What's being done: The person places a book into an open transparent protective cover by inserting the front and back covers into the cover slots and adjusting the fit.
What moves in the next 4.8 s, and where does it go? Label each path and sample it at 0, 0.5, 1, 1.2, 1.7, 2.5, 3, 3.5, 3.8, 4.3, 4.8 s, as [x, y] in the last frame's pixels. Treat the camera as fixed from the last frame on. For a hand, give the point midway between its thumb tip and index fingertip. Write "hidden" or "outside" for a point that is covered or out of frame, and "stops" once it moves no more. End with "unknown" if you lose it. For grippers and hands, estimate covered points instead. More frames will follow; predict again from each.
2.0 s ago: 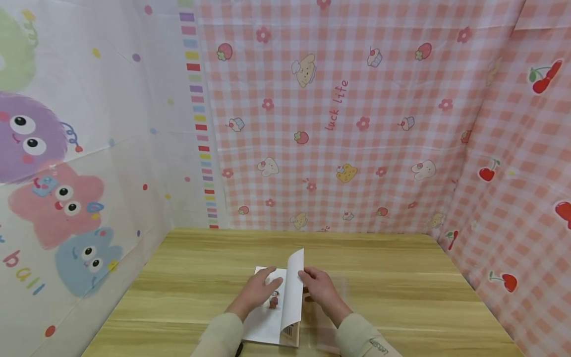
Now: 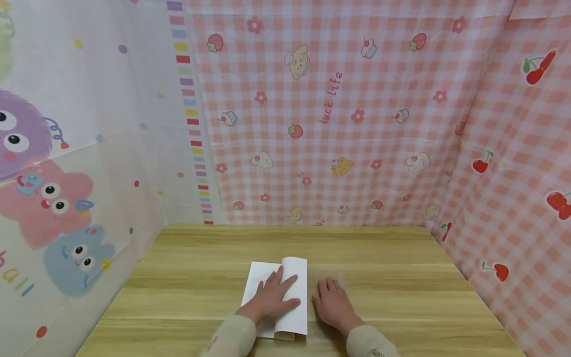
left hand: [296, 282] [300, 287] [303, 289] [305, 290] [299, 284] stops

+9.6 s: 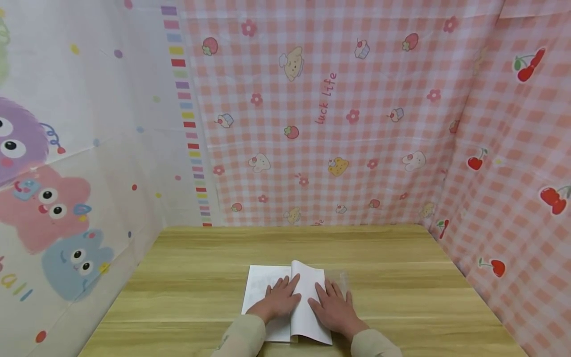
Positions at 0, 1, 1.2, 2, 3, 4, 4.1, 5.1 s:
transparent plastic book cover: [335, 303] [335, 303] [336, 303] [340, 303] [342, 302] [345, 300] stops
left hand: [298, 279] [299, 280] [298, 279] [299, 281] [302, 286] [300, 290] stops
right hand: [310, 287] [311, 287] [311, 287] [311, 286] [309, 286] [308, 288] [308, 290] [339, 275]

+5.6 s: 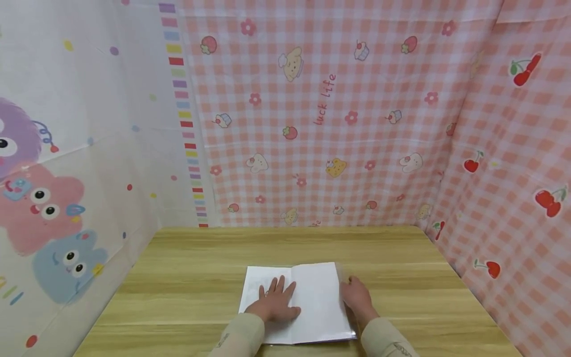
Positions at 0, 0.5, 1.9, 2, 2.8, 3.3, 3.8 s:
illustrated paperback book: [294, 303] [293, 303] [274, 306] [273, 306] stops
transparent plastic book cover: [345, 300] [342, 297] [290, 291] [288, 291] [268, 298] [266, 303] [270, 305]
left hand: [295, 290] [292, 283] [294, 257] [293, 258] [263, 276] [250, 274] [265, 291]
right hand: [344, 276] [336, 271] [290, 271] [287, 276] [287, 293] [288, 292] [301, 283]

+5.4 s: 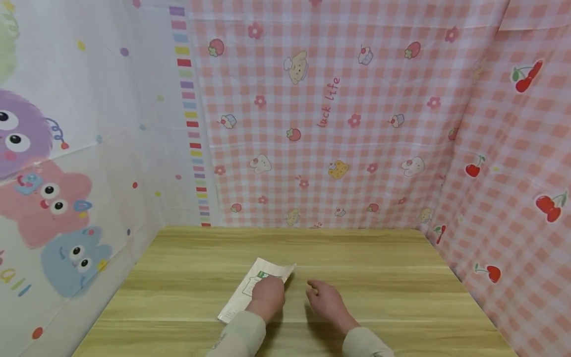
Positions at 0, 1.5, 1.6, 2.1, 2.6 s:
illustrated paperback book: [255, 292] [298, 274] [297, 274] [300, 278] hidden
transparent plastic book cover: [255, 292] [298, 274] [297, 274] [300, 278] hidden
left hand: [276, 287] [287, 250] [285, 251] [272, 257] unknown
right hand: [306, 280] [316, 263] [320, 262] [326, 263] unknown

